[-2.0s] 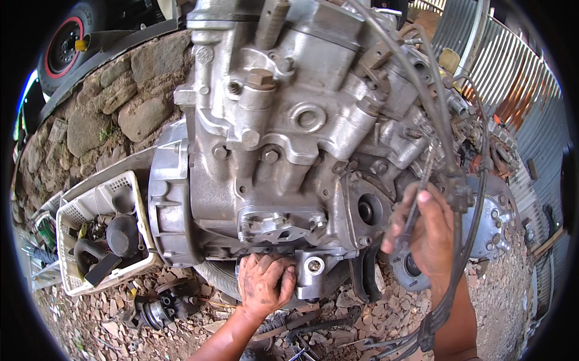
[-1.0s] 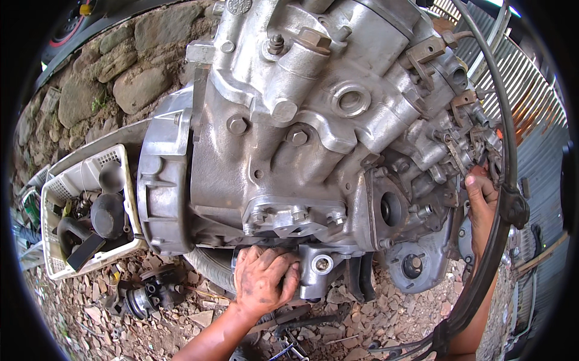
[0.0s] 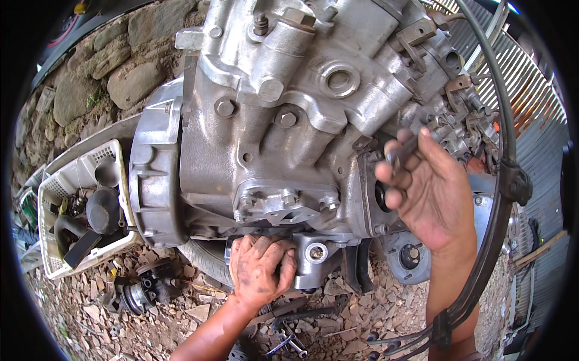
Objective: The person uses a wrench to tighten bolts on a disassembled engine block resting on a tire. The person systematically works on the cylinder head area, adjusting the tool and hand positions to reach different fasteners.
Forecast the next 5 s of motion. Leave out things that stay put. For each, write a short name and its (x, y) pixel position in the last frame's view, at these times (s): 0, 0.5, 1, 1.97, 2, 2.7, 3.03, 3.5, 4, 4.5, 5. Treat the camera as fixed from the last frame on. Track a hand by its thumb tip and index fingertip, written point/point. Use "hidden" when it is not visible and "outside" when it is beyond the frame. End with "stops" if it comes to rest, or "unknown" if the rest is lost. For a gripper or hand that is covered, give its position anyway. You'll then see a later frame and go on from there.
steel combination wrench: (407, 148) (454, 183) (456, 160) (411, 138) (415, 142) (455, 159) (457, 164) (446, 164) (431, 183) (458, 161) (444, 168)
right hand: (430, 126)/(400, 135) (458, 186)/(436, 182) (463, 163)/(451, 163) (438, 130)/(421, 125) (439, 133)/(424, 129) (457, 179)/(444, 164) (461, 175)/(460, 156) (448, 175)/(445, 157) (452, 172)/(422, 170) (465, 169)/(455, 161) (448, 169)/(434, 168)

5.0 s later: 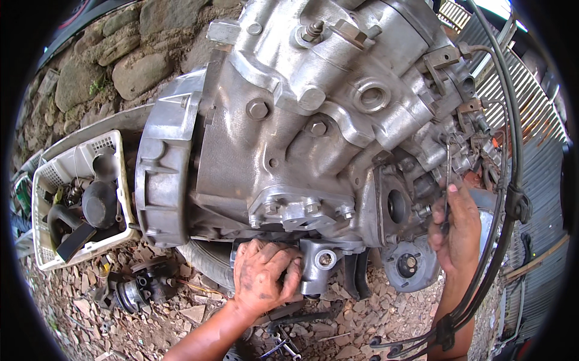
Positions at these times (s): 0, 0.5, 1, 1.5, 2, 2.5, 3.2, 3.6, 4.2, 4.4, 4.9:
steel combination wrench: (449, 182) (444, 188) (461, 174) (461, 170) (446, 178) (434, 187) (440, 164) (432, 154) (457, 184) (457, 182) (449, 181)
right hand: (453, 183)/(439, 182) (452, 190)/(429, 189) (465, 182)/(463, 170) (463, 181)/(466, 166) (445, 179)/(447, 174) (438, 197)/(424, 197) (453, 159)/(435, 158) (440, 160)/(416, 155) (462, 194)/(461, 179) (460, 192)/(458, 180) (451, 193)/(452, 178)

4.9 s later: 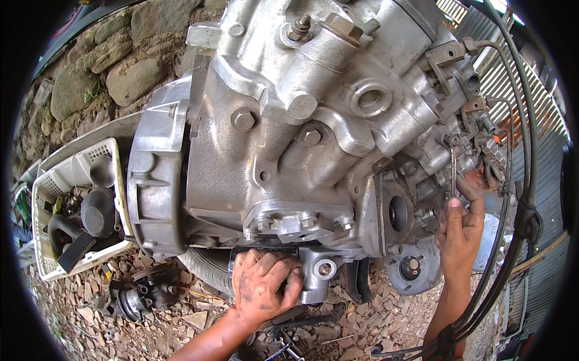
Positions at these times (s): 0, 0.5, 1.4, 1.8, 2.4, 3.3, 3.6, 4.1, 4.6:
steel combination wrench: (453, 185) (436, 188) (470, 187) (471, 183) (451, 184) (426, 138) (439, 142) (446, 187) (464, 190)
right hand: (455, 198)/(456, 182) (443, 193)/(429, 185) (477, 199)/(473, 187) (476, 191)/(474, 178) (447, 201)/(450, 189) (444, 134)/(426, 142) (452, 139)/(442, 141) (443, 189)/(431, 176) (469, 201)/(453, 194)

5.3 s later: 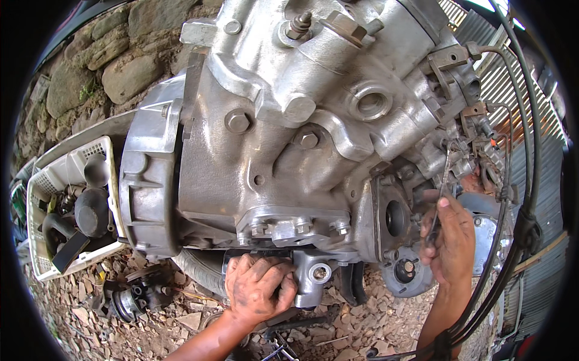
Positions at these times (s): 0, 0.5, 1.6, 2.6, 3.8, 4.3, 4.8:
steel combination wrench: (442, 192) (420, 162) (454, 191) (435, 183) (437, 183) (426, 182) (426, 190)
left hand: (286, 276)/(289, 267) (283, 275)/(285, 268) (290, 284)/(290, 275) (272, 260)/(270, 258) (274, 263)/(277, 262) stops
right hand: (447, 194)/(425, 195) (447, 154)/(425, 147) (454, 195)/(458, 176) (439, 191)/(421, 172) (442, 189)/(433, 175) (431, 184)/(420, 172) (427, 208)/(408, 214)

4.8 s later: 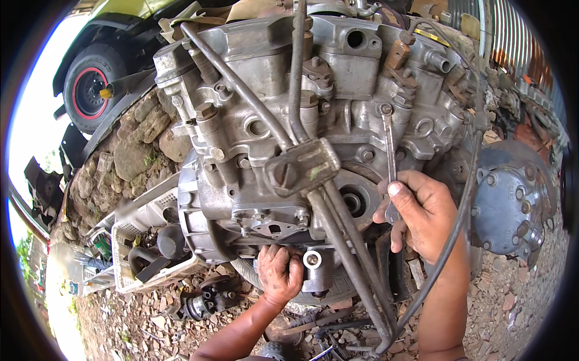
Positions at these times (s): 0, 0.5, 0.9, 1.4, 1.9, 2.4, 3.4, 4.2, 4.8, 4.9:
steel combination wrench: (392, 164) (347, 131) (348, 149) (349, 143) (434, 155) (447, 146) (416, 165) (386, 164) (339, 129) (333, 132)
left hand: (295, 257)/(297, 256) (297, 260)/(300, 258) (301, 262)/(303, 259) (304, 263)/(306, 259) (304, 264)/(306, 260) (304, 264)/(306, 260) (306, 264)/(308, 259) (309, 264)/(308, 260) (301, 265)/(306, 261) (301, 264)/(306, 260)
right hand: (394, 183)/(382, 194) (333, 134)/(323, 160) (359, 138)/(328, 150) (353, 141)/(335, 149) (442, 169)/(436, 163) (456, 158)/(455, 139) (421, 182)/(411, 190) (394, 168)/(376, 181) (365, 121)/(311, 136) (360, 120)/(310, 129)

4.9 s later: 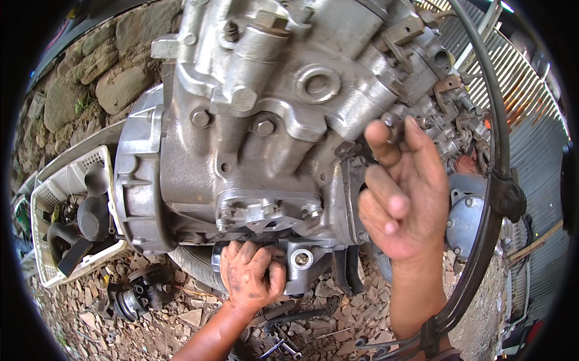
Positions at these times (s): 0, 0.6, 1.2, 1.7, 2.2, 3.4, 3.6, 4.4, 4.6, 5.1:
steel combination wrench: (394, 126) (404, 126) (425, 135) (454, 153) (456, 168) (434, 165) (432, 168) (431, 179) (411, 170) (398, 123)
left hand: (269, 261)/(276, 256) (279, 261)/(281, 255) (291, 264)/(288, 252) (288, 273)/(288, 258) (279, 271)/(284, 257) (276, 268)/(279, 256) (275, 268)/(280, 256) (280, 269)/(285, 256) (280, 267)/(282, 256) (278, 266)/(280, 258)
right hand: (417, 125)/(377, 114) (425, 126)/(407, 114) (438, 135)/(421, 115) (452, 170)/(459, 142) (454, 190)/(460, 158) (432, 190)/(438, 153) (428, 190)/(436, 156) (434, 196)/(426, 199) (415, 177)/(406, 189) (418, 120)/(398, 121)

